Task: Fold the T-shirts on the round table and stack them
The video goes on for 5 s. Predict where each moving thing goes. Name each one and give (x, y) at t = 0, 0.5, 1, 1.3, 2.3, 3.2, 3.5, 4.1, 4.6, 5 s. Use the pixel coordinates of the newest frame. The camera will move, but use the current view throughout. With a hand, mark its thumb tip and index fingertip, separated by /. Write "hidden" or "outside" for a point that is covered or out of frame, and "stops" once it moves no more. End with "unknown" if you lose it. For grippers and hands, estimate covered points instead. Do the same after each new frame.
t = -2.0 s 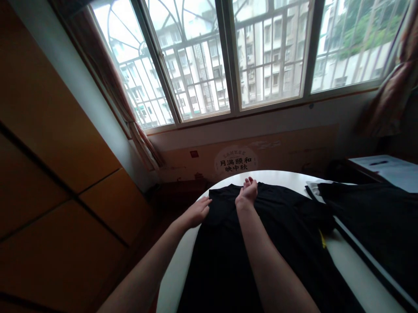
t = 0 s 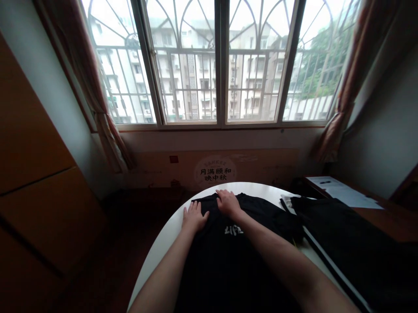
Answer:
black T-shirt with white and yellow print: (235, 256) (238, 260) (237, 263) (237, 262) (233, 254) (246, 256) (238, 256) stops
left hand: (208, 211)/(200, 203) (208, 209)/(201, 201) (207, 213)/(202, 206) (225, 217)/(224, 204) (265, 221)/(269, 214) (287, 207)/(282, 206) (269, 200)/(264, 202) (267, 195)/(262, 196) (265, 191)/(261, 191) (267, 193)/(265, 193)
right hand: (219, 199)/(217, 191) (296, 205)/(291, 204) (301, 232)/(292, 228) (296, 221)/(289, 219) (289, 230)/(276, 210) (285, 233)/(270, 223) (293, 233)/(282, 211) (294, 232)/(284, 218) (296, 229)/(286, 218) (298, 230)/(288, 227)

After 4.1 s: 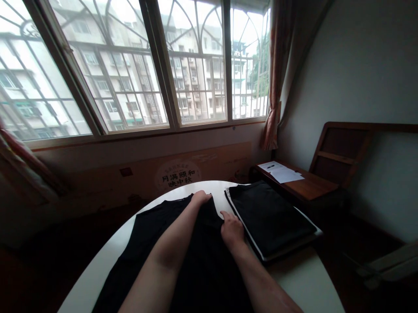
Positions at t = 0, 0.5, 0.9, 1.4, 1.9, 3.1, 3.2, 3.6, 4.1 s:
black T-shirt with white and yellow print: (189, 256) (190, 256) (190, 257) (187, 255) (186, 258) (187, 263) (188, 262) (192, 263) (179, 277)
left hand: (212, 194)/(208, 197) (211, 191)/(208, 192) (213, 193)/(212, 193) (218, 205)/(218, 199) (208, 195)/(212, 193) (215, 205)/(218, 201) (216, 205)/(217, 199) (217, 204)/(216, 196) (214, 220)/(209, 208)
right hand: (227, 222)/(221, 212) (228, 219)/(222, 212) (229, 220)/(223, 220) (214, 230)/(209, 223) (227, 221)/(218, 213) (227, 221)/(220, 218) (227, 222)/(220, 222) (227, 223)/(220, 225) (225, 215)/(218, 208)

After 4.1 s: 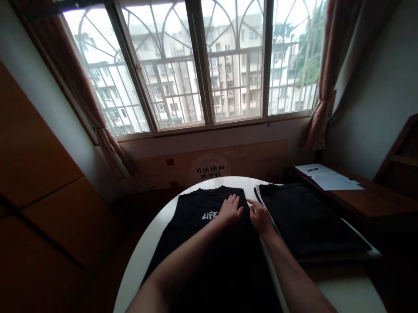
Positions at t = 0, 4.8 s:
black T-shirt with white and yellow print: (209, 248) (217, 251)
right hand: (252, 206)/(246, 199) (214, 180)/(216, 181)

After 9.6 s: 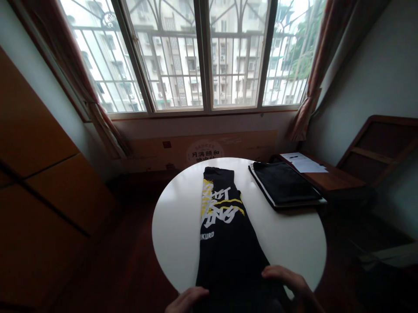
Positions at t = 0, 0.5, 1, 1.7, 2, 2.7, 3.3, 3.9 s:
black T-shirt with white and yellow print: (227, 230) (227, 234) (228, 237) (233, 255) (236, 250) (228, 226) (228, 223) (228, 221)
right hand: (273, 298)/(265, 279) (272, 308)/(262, 294) (272, 305)/(259, 288) outside (285, 269)/(271, 258) (235, 192)/(234, 192) (239, 188)/(239, 180) (256, 229)/(252, 214)

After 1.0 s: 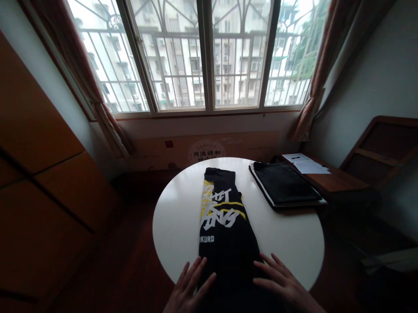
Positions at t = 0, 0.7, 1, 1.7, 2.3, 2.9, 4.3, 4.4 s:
black T-shirt with white and yellow print: (226, 233) (230, 250) (232, 244) (226, 223) (227, 220) (227, 218) stops
right hand: (266, 299)/(254, 282) outside (278, 263)/(265, 253) (234, 190)/(233, 189) (239, 186)/(238, 178) (253, 226)/(250, 211) (239, 249)/(231, 225) (244, 256)/(235, 227)

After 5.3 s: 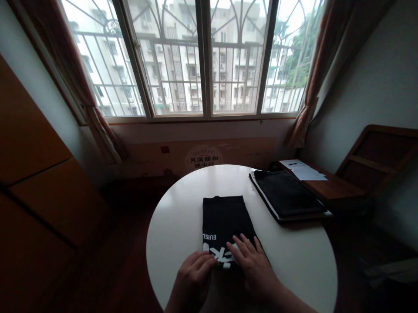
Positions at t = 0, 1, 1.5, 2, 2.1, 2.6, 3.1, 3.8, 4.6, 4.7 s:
black T-shirt with white and yellow print: (229, 231) (245, 240) (327, 224) (309, 150) (289, 164) (284, 192) stops
left hand: (208, 270)/(220, 264) (226, 260)/(228, 253) (312, 193)/(301, 197) (301, 149)/(299, 149) (294, 176)/(297, 174) (291, 216)/(296, 213) (256, 221)/(257, 223) (224, 206)/(222, 213) stops
right hand: (250, 277)/(227, 245) (300, 261)/(289, 255) (370, 181)/(349, 175) (340, 149)/(334, 147) (330, 174)/(324, 171) (328, 209)/(318, 206) (302, 209)/(292, 199) (234, 213)/(233, 199) (236, 221)/(229, 208) (236, 221)/(229, 208)

